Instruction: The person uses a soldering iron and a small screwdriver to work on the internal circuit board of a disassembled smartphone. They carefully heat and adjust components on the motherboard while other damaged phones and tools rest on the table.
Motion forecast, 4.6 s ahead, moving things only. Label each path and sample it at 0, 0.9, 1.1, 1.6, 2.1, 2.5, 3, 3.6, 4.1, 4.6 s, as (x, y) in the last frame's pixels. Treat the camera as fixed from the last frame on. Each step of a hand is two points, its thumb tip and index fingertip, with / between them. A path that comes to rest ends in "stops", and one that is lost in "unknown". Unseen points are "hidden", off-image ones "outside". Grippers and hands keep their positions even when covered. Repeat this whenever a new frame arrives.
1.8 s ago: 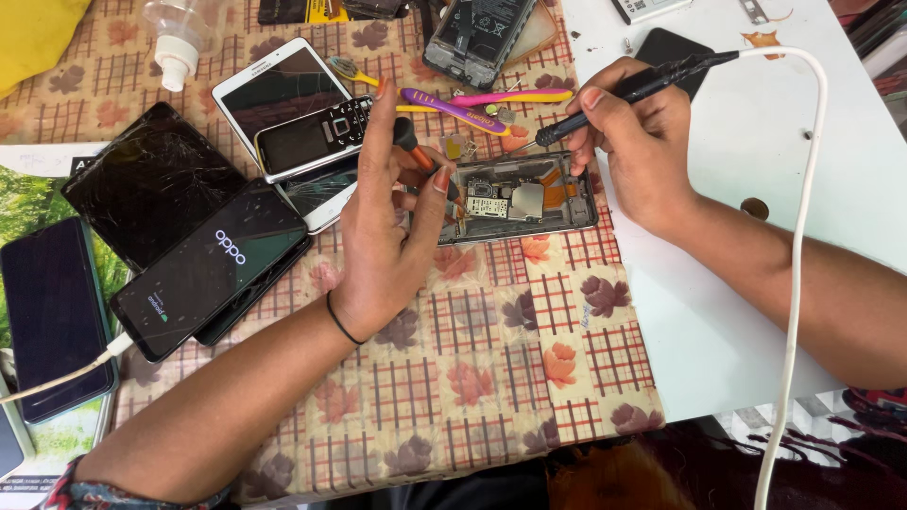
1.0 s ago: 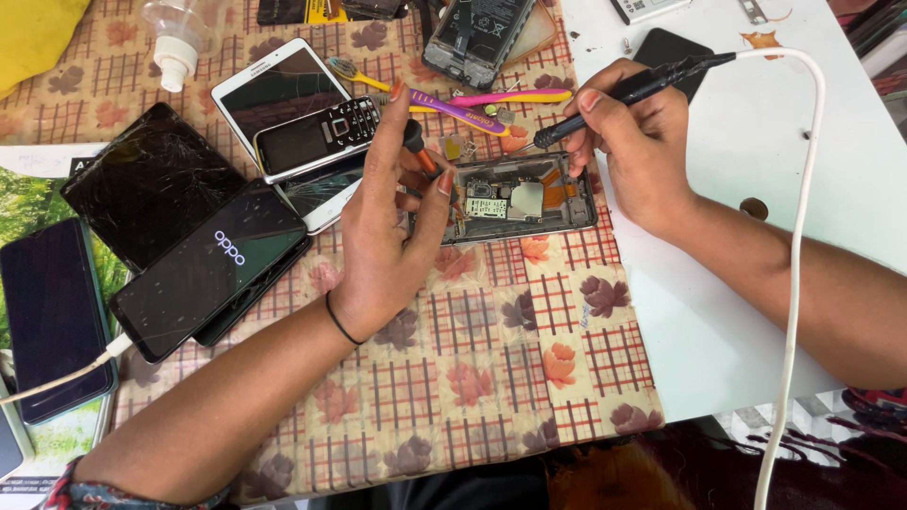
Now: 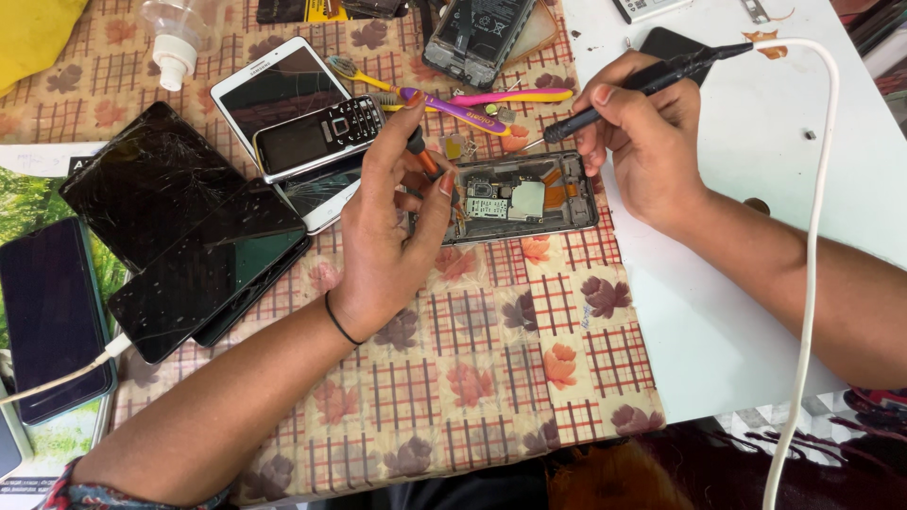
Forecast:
black soldering iron: (639, 85) (648, 85) (648, 86) (651, 83) (652, 83) (652, 83) (657, 78) (658, 79) (661, 75) (650, 89)
small orange and black screwdriver: (428, 163) (422, 165) (420, 166) (433, 173) (433, 185) (421, 168) (407, 153) (398, 152) (392, 156) (394, 164)
left hand: (444, 187)/(406, 105) (442, 185)/(393, 114) (440, 186)/(379, 115) (449, 187)/(415, 126) (447, 195)/(414, 120) (439, 181)/(396, 117) (425, 164)/(359, 84) (418, 156)/(354, 89) (408, 157)/(350, 90) (412, 165)/(349, 103)
right hand: (604, 93)/(591, 111) (615, 95)/(604, 110) (616, 93)/(604, 110) (620, 86)/(611, 103) (618, 87)/(609, 104) (620, 88)/(611, 101) (627, 77)/(617, 94) (627, 80)/(617, 92) (635, 76)/(623, 87) (622, 101)/(611, 126)

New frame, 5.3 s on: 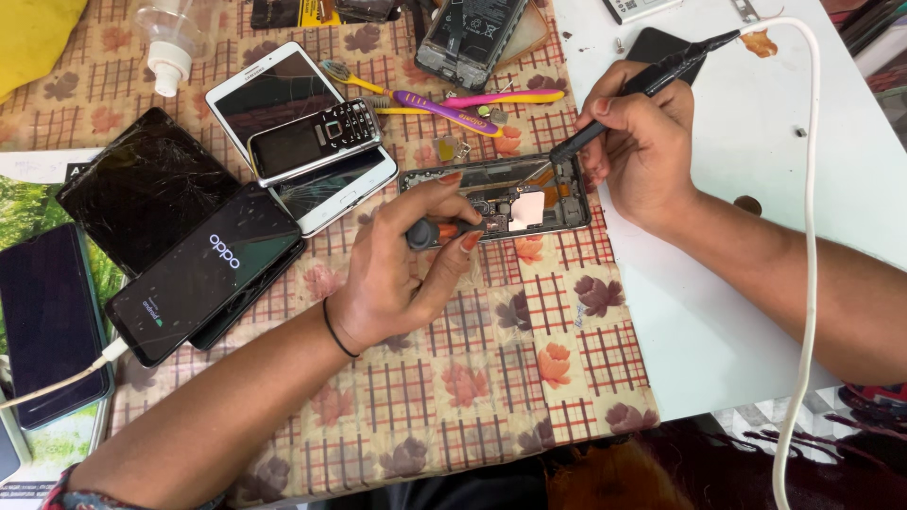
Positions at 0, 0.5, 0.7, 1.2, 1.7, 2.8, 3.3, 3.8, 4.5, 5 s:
black soldering iron: (638, 89) (637, 89) (636, 89) (636, 90) (637, 86) (659, 68) (657, 68) (647, 75) (630, 82) (622, 93)
small orange and black screwdriver: (448, 231) (463, 234) (463, 234) (460, 226) (460, 225) (454, 214) (454, 217) (414, 197) (429, 192) (437, 191)
phone motherboard: (506, 213) (509, 211) (510, 207) (507, 198) (504, 192) (502, 198) (502, 205) stops
left hand: (470, 242)/(446, 180) (480, 244)/(468, 203) (481, 244)/(467, 205) (474, 240)/(471, 201) (481, 236)/(468, 200) (468, 219)/(469, 192) (467, 224)/(464, 200) (429, 197)/(395, 146) (435, 200)/(416, 144) (451, 198)/(435, 140)
right hand: (611, 103)/(600, 128) (610, 103)/(599, 125) (609, 103)/(599, 124) (607, 101)/(595, 118) (609, 95)/(596, 115) (636, 63)/(631, 78) (632, 64)/(627, 83) (622, 69)/(613, 90) (595, 85)/(590, 111) (585, 99)/(580, 122)

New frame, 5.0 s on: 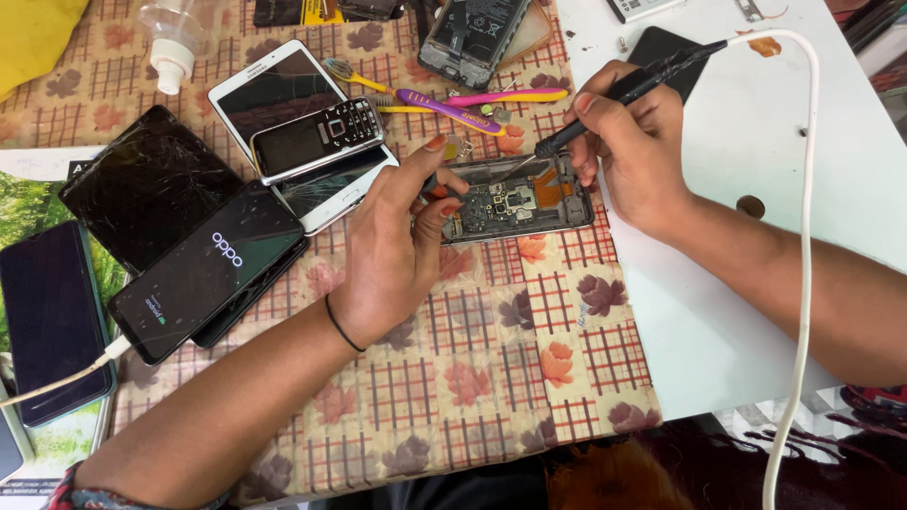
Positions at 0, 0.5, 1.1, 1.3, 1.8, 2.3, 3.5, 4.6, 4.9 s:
black soldering iron: (624, 92) (621, 97) (616, 104) (614, 106) (614, 108) (623, 103) (631, 88) stops
small orange and black screwdriver: (438, 190) (445, 194) (444, 193) (443, 193) (443, 193) (443, 193) (450, 203) (465, 224) (466, 223)
left hand: (452, 197)/(436, 139) (455, 203)/(451, 145) (455, 204)/(447, 145) (455, 203)/(447, 144) (456, 201)/(445, 143) (457, 202)/(447, 140) (466, 219)/(453, 156) (486, 234)/(479, 199) (484, 232)/(469, 202)
right hand: (587, 98)/(581, 121) (581, 105)/(577, 127) (573, 111)/(571, 131) (571, 116)/(569, 132) (570, 116)/(567, 134) (580, 112)/(578, 134) (596, 92)/(591, 106) (602, 85)/(599, 105) (600, 85)/(597, 105)

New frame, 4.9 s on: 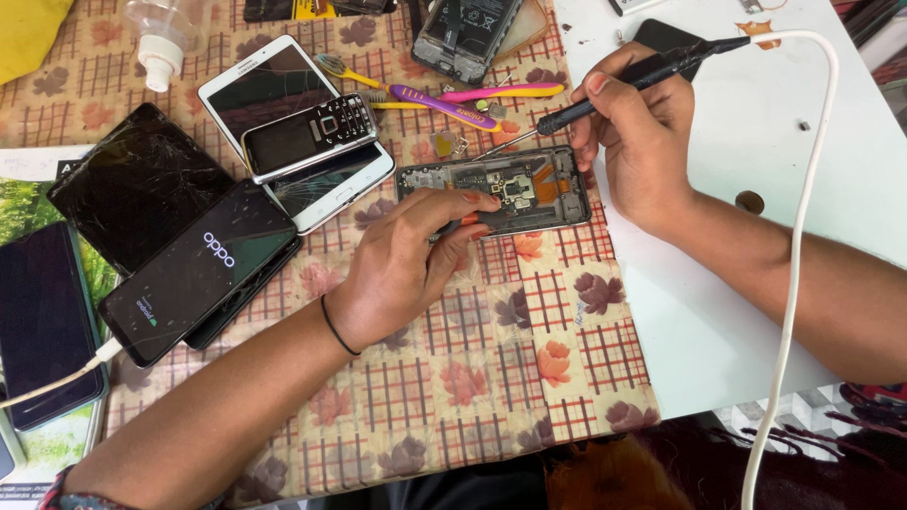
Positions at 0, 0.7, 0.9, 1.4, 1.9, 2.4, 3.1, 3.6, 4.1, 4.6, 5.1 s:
black soldering iron: (633, 78) (635, 77) (637, 76) (633, 81) (632, 83) (624, 93) (609, 106) stops
small orange and black screwdriver: (462, 221) (430, 193) stops
left hand: (481, 230)/(465, 200) (442, 200)/(424, 137) (439, 198)/(422, 146) (432, 193)/(420, 145) (437, 198)/(427, 148) stops
right hand: (597, 79)/(594, 100) (602, 80)/(596, 99) (603, 76)/(598, 97) (600, 85)/(594, 99) (598, 87)/(593, 103) (584, 101)/(580, 120) (561, 121)/(559, 143) stops

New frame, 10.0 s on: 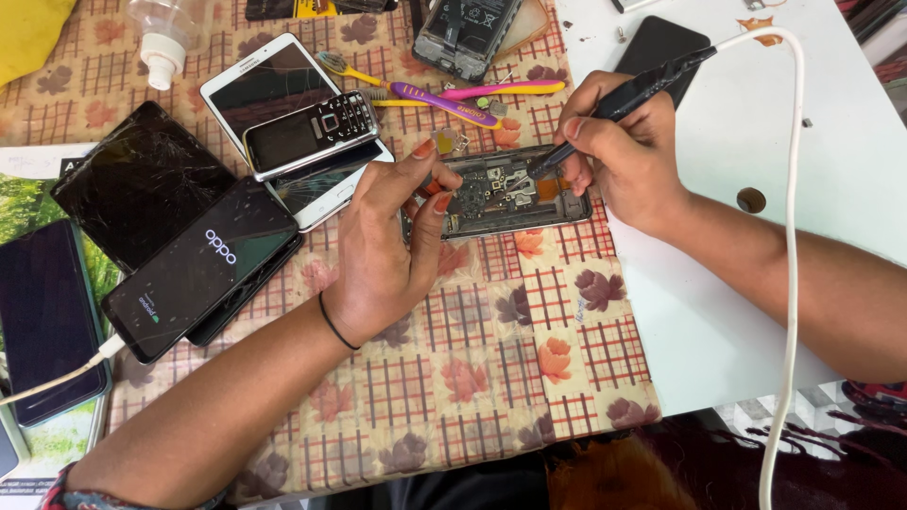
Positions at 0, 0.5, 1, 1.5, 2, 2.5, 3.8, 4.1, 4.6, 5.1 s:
right hand: (574, 122)/(569, 142) (572, 123)/(568, 142) (581, 114)/(577, 131) (593, 103)/(587, 119) (575, 113)/(571, 132) (571, 114)/(566, 130) (575, 106)/(570, 127) stops

